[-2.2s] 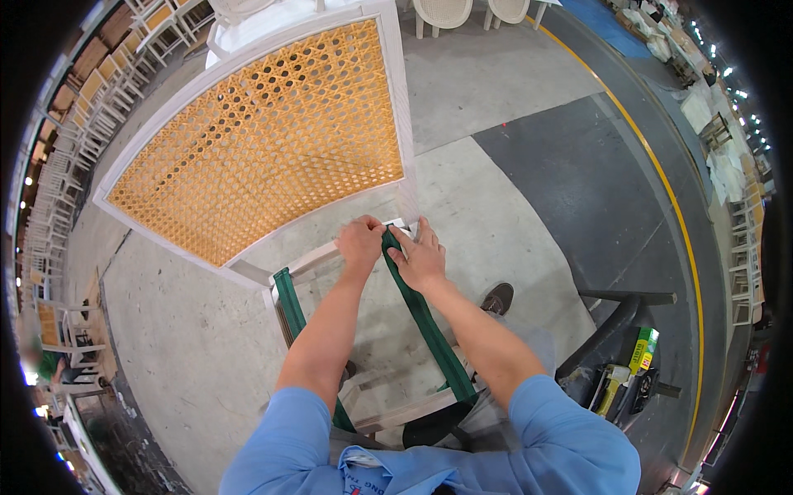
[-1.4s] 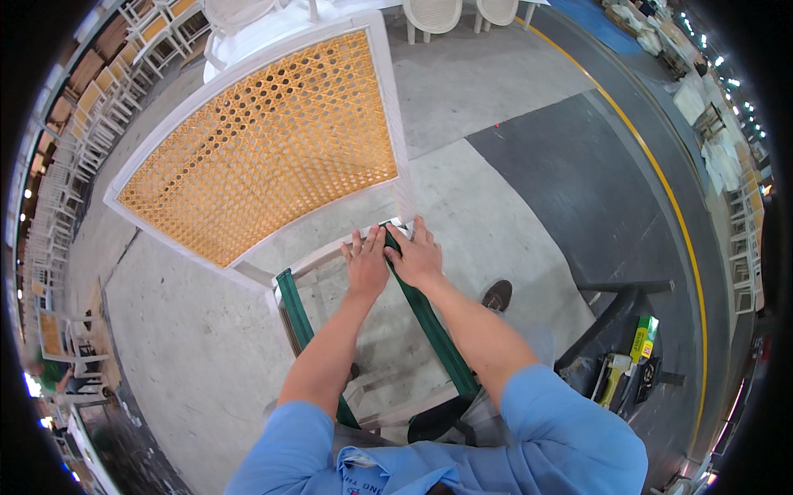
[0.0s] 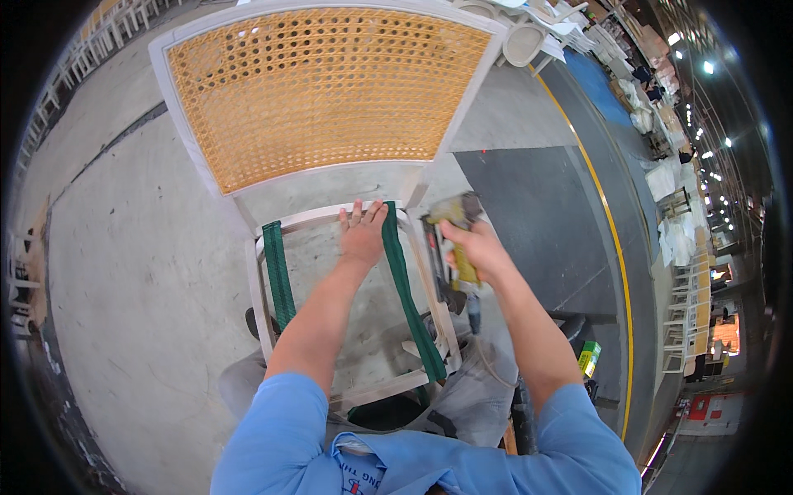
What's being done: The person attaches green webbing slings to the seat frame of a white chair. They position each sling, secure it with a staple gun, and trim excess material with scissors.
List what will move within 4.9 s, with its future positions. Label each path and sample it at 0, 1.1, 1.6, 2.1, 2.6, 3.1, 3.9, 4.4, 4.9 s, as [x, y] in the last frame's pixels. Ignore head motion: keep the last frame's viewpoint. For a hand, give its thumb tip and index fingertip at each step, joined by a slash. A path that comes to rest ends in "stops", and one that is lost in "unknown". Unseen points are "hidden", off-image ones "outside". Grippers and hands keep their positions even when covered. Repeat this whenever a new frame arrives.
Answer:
yellow pneumatic staple gun: [456, 245] [409, 226] [399, 220] [405, 222] [424, 228] [595, 369] [558, 390] stops
green webbing strap: [406, 297] [414, 304] [410, 296] [409, 296] [411, 297] [405, 298] [381, 288] [380, 267] [382, 259]
left hand: [372, 231]/[383, 204] [387, 241]/[383, 236] [389, 242]/[388, 244] [391, 238]/[390, 242] [407, 263]/[411, 267] [413, 356]/[424, 362] [405, 341]/[413, 342] [412, 344]/[391, 326] [423, 338]/[391, 332]
right hand: [444, 223]/[446, 230] [394, 206]/[399, 217] [386, 204]/[392, 214] [394, 205]/[399, 214] [412, 212]/[416, 220] [595, 343]/[587, 344] [488, 336]/[484, 332] [403, 346]/[409, 349] [401, 338]/[406, 336]

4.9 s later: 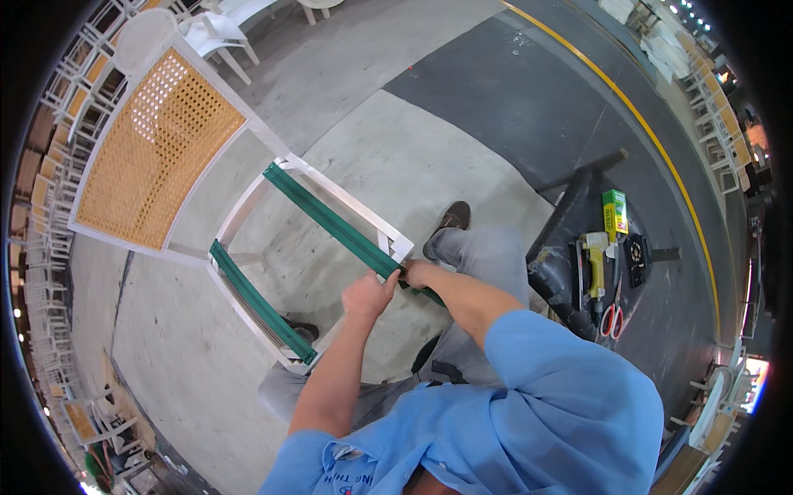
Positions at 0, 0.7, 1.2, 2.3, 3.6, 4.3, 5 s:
yellow pneumatic staple gun: [593, 261] [593, 261] [593, 261] [593, 261] [593, 265] [415, 239] [405, 246]
green webbing strap: [332, 223] [344, 224] [329, 225] [322, 228] [336, 229] [311, 217] [311, 212]
left hand: [399, 272]/[373, 282] [406, 274]/[378, 281] [399, 277]/[372, 286] [373, 291]/[380, 295] [401, 259]/[401, 257] [369, 228]/[378, 222] [376, 222]/[386, 217]
right hand: [398, 280]/[407, 275] [420, 252]/[399, 251] [414, 260]/[401, 265] [395, 246]/[382, 254] [585, 274]/[597, 263] [411, 256]/[417, 245] [393, 265]/[400, 248]

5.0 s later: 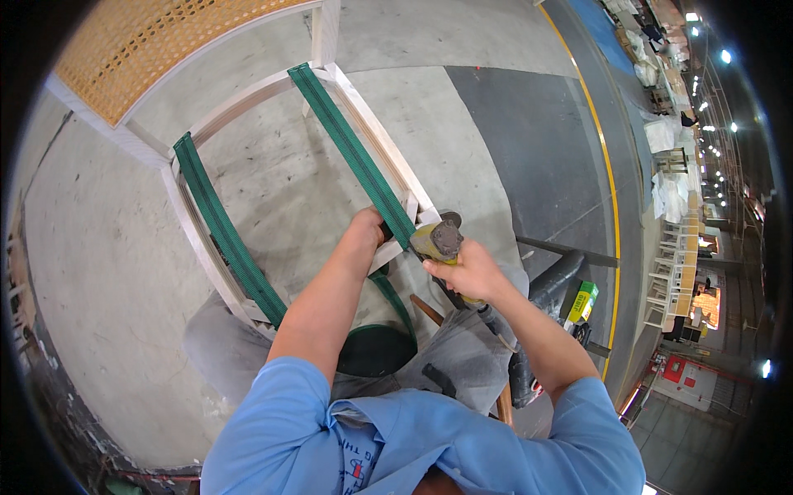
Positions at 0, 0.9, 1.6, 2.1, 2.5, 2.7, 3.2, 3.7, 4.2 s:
yellow pneumatic staple gun: [445, 254] [548, 289] [473, 259] [447, 245] [435, 254] [445, 258] [584, 331] [556, 329] [556, 329]
red-handled scissors: [542, 378] [542, 378] [542, 378] [542, 378] [542, 378] [542, 378] [542, 378] [542, 378] [563, 372]
green webbing strap: [354, 155] [399, 176] [364, 165] [354, 158] [345, 156] [351, 157] [363, 166] [372, 191] [375, 200]
left hand: [396, 199]/[407, 200] [407, 299]/[402, 283] [379, 215]/[395, 218] [380, 208]/[393, 212] [378, 209]/[393, 213] [382, 210]/[398, 214] [368, 231]/[367, 238] [367, 265]/[368, 259] [379, 252]/[380, 260]
right hand: [427, 267]/[432, 250] [533, 291]/[531, 280] [454, 260]/[453, 254] [428, 250]/[433, 247] [416, 263]/[421, 253] [426, 266]/[430, 255] [590, 312]/[579, 313] [560, 344]/[551, 352] [550, 379]/[560, 367]

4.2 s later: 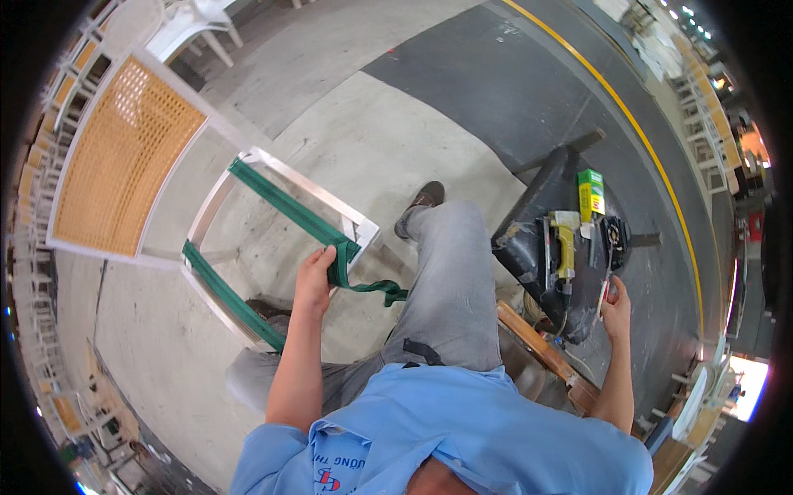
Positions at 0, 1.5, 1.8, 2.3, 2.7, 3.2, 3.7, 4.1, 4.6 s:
red-handled scissors: [607, 285] [582, 225] [613, 289] [535, 485] [535, 485] [535, 485] [535, 485] [535, 485] hidden
green webbing strap: hidden hidden [370, 285] [329, 286] [298, 306] [264, 282] [333, 229] [318, 311] [313, 275]
left hand: [332, 246]/[341, 252] [331, 281]/[333, 275] [350, 270]/[355, 269] [286, 274]/[297, 262] [228, 306]/[230, 297] [314, 305]/[286, 267] [372, 300]/[368, 300] [313, 303]/[325, 298] [373, 318]/[352, 311]
right hand: [598, 299]/[607, 280] [544, 230]/[561, 213] [598, 293]/[608, 282] [349, 290]/[330, 258] [362, 319]/[356, 315] [221, 226]/[234, 232] [206, 31]/[225, 9] [311, 260]/[341, 288] [253, 210]/[253, 229]

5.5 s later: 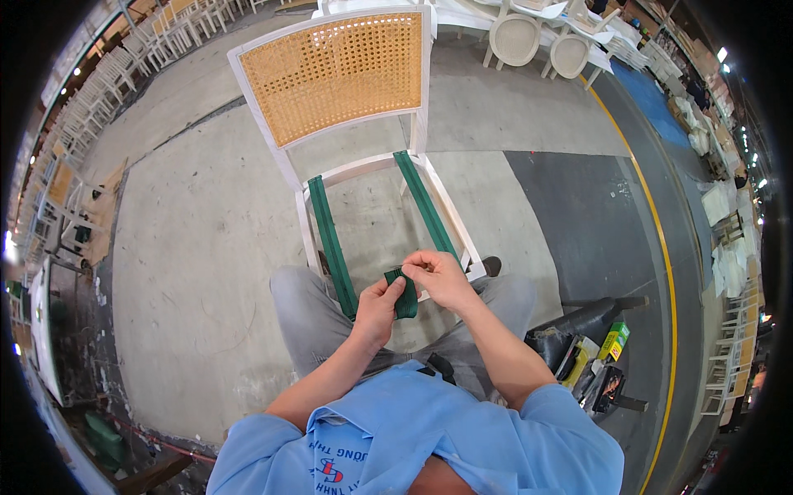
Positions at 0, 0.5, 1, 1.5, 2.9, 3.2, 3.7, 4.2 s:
yellow pneumatic staple gun: [579, 358] [579, 358] [579, 358] hidden [586, 347] [581, 359] [539, 233] [372, 159]
green webbing strap: [403, 295] [399, 288] [403, 275] [379, 235] [366, 247] [377, 243] [383, 240] [387, 238]
left hand: [401, 278]/[410, 280] [382, 275]/[385, 278] [391, 260]/[387, 252] [351, 187]/[348, 179] [370, 190]/[363, 167] [365, 192]/[357, 168] [367, 196]/[359, 169] [373, 198]/[365, 169]
right hand: [405, 270]/[402, 266] [403, 276]/[399, 267] [404, 253]/[403, 247] [366, 173]/[366, 174] [589, 375]/[589, 379] [578, 372]/[583, 368] [543, 234]/[546, 232] [364, 155]/[372, 159]

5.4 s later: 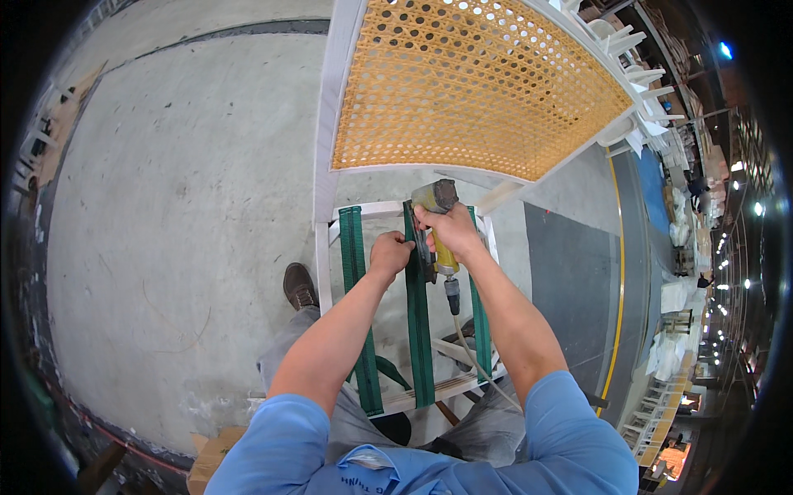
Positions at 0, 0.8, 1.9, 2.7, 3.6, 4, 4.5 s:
yellow pneumatic staple gun: [436, 228] [453, 233] [557, 443] [545, 453] stops
green webbing strap: [418, 307] [419, 309] [423, 297] [424, 298] [408, 262] [422, 262] [387, 263]
left hand: [412, 245]/[406, 248] [419, 244]/[417, 246] [430, 365]/[433, 367] [433, 371]/[439, 374] [435, 359]/[405, 347] [432, 356]/[403, 345] [424, 362]/[400, 348]
right hand: [416, 209]/[421, 219] [433, 209]/[435, 218] [565, 427]/[556, 425] [452, 363]/[446, 363] [405, 347]/[400, 334] [430, 333]/[408, 347] [401, 322]/[391, 326]

